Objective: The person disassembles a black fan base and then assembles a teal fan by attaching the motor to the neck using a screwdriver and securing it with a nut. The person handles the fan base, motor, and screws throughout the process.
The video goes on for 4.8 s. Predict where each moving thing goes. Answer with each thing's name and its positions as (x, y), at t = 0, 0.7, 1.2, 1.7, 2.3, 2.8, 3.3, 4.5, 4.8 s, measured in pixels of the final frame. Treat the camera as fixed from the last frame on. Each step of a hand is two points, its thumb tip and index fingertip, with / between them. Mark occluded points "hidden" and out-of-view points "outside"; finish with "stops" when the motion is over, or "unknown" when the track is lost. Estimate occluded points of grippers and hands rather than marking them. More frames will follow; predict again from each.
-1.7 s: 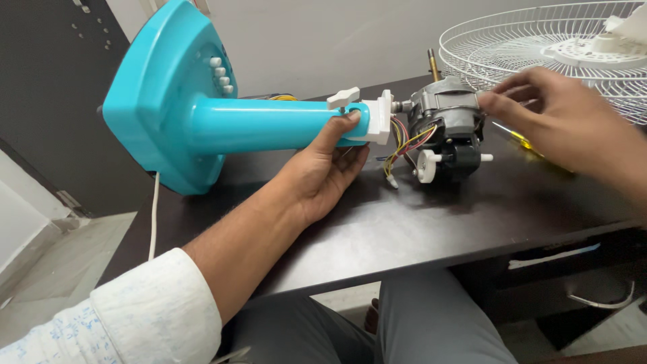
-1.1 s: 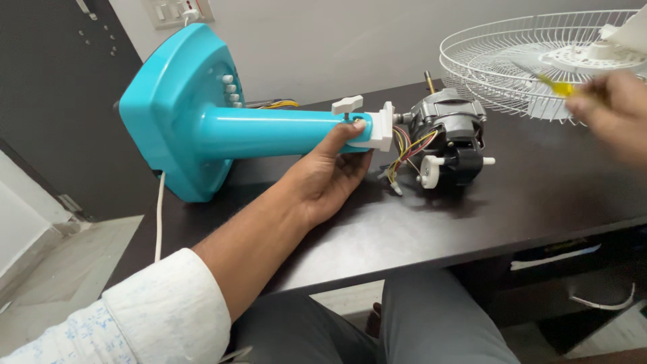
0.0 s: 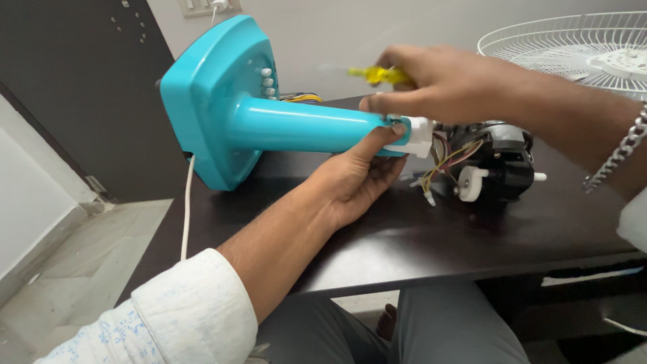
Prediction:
yellow-handled screwdriver: (376, 75) (382, 94) (398, 89) (427, 40) (427, 49) (473, 22) (439, 54) (412, 92) (411, 91)
right hand: (372, 108)/(385, 82) (392, 111)/(375, 96) (382, 110)/(406, 99) (407, 68)/(430, 89) (397, 64)/(413, 93) (435, 38)/(429, 64) (418, 79)/(396, 71) (392, 110)/(377, 93) (396, 109)/(368, 86)

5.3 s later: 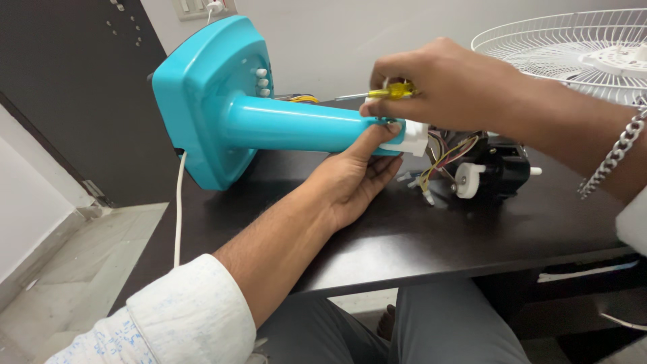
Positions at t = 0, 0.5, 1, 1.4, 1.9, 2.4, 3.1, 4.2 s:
yellow-handled screwdriver: (390, 92) (401, 89) (396, 96) (385, 87) (380, 82) (373, 86) (382, 87) (386, 86)
teal fan stand with motor: (286, 124) (281, 122) (274, 122) stops
left hand: (395, 128)/(390, 129) (389, 127)/(386, 128) (385, 125)/(380, 126) (382, 125)/(378, 126) (385, 127)/(381, 129) (385, 127)/(379, 128) stops
right hand: (370, 113)/(379, 90) (384, 114)/(367, 98) (378, 123)/(359, 104) (371, 119)/(362, 101) (375, 104)/(359, 90) (363, 108)/(350, 86) (363, 112)/(364, 93) (375, 111)/(355, 99)

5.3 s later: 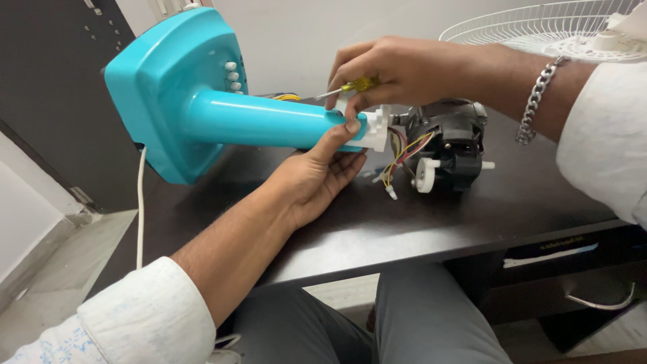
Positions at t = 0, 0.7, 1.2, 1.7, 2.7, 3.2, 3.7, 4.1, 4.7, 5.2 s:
yellow-handled screwdriver: (357, 85) (346, 84) (383, 53) (403, 69) (355, 50) (359, 51) (355, 57) (359, 57) (372, 58) (362, 53)
right hand: (349, 112)/(332, 99) (326, 115)/(343, 94) (386, 65)/(376, 52) (405, 72)/(404, 62) (348, 20)/(336, 7) (370, 19)/outside (339, 41)/outside (354, 24)/outside (361, 30)/outside (355, 22)/outside

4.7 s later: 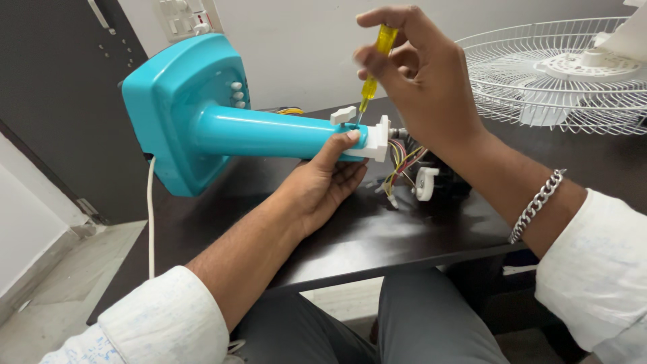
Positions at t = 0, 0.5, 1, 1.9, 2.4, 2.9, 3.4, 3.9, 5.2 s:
yellow-handled screwdriver: (372, 78) (362, 74) (364, 74) (363, 71) (366, 70) (367, 73) (351, 74) (357, 72) (362, 74)
right hand: (361, 53)/(362, 22) (355, 46)/(346, 20) (353, 52)/(349, 23) (356, 46)/(345, 14) (359, 59)/(353, 12) (368, 56)/(358, 16) (353, 58)/(338, 22) (350, 57)/(350, 22) (357, 71)/(367, 35)

